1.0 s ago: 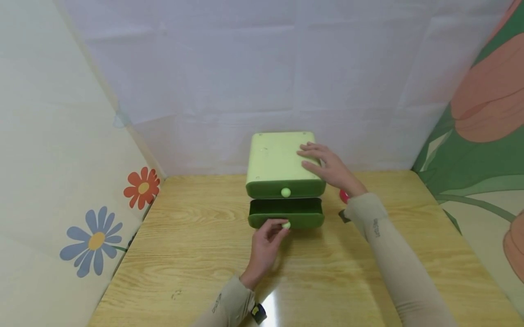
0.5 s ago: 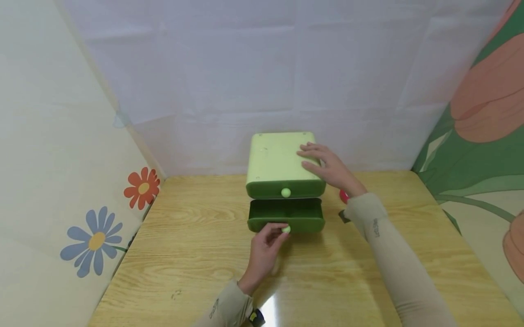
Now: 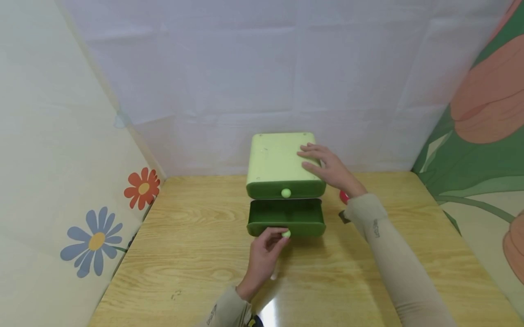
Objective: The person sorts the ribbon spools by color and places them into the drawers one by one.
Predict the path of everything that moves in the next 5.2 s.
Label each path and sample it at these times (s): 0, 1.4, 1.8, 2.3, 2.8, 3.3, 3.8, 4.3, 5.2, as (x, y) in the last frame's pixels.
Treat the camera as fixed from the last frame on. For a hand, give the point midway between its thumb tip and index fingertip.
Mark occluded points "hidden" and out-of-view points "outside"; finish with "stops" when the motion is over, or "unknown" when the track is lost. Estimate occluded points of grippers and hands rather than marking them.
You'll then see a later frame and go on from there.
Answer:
green middle drawer: (287, 219) (287, 227) (288, 228) (289, 231) stops
left hand: (280, 235) (281, 252) (283, 258) (283, 263) stops

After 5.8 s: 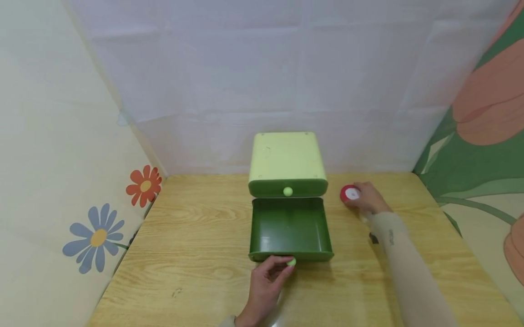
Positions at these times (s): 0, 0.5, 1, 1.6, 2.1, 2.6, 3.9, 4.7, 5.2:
red ribbon spool: (351, 194) (351, 195) (351, 191) (348, 187) (343, 188) (341, 194) (312, 223) (296, 229) (293, 230)
right hand: (342, 193) (343, 191) (343, 187) (338, 182) (335, 181) (332, 187) (302, 217) (283, 229) (281, 230)

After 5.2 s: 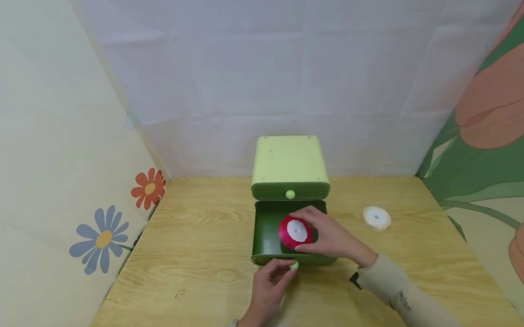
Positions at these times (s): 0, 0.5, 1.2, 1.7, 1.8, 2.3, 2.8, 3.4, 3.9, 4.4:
right hand: (283, 233) (286, 227) (286, 221) (303, 190) (306, 183) (305, 159) (296, 157) (296, 160) (296, 161) unknown

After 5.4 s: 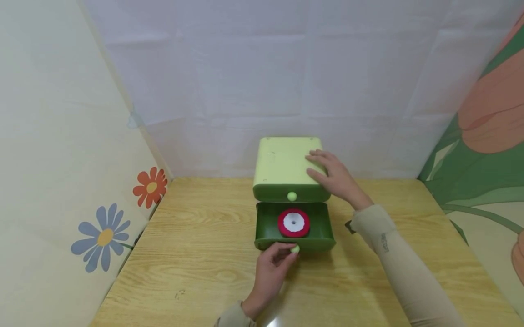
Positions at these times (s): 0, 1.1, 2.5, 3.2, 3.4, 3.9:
green middle drawer: (294, 227) (293, 219) (292, 214) (292, 211) stops
left hand: (288, 249) (287, 230) (285, 217) (284, 214) stops

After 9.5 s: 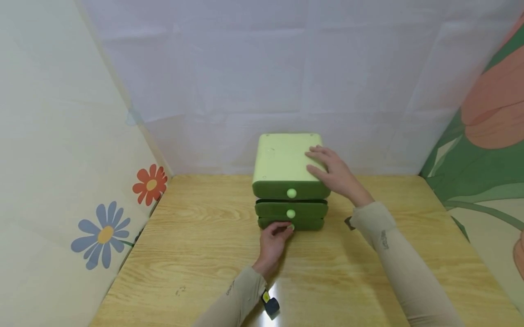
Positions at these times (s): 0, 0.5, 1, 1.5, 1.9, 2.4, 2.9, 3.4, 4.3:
green bottom drawer: (292, 224) (291, 226) (291, 230) (291, 234) (292, 237) (291, 241) stops
left hand: (284, 226) (284, 230) (284, 237) (284, 246) (284, 254) (284, 262) (284, 267) stops

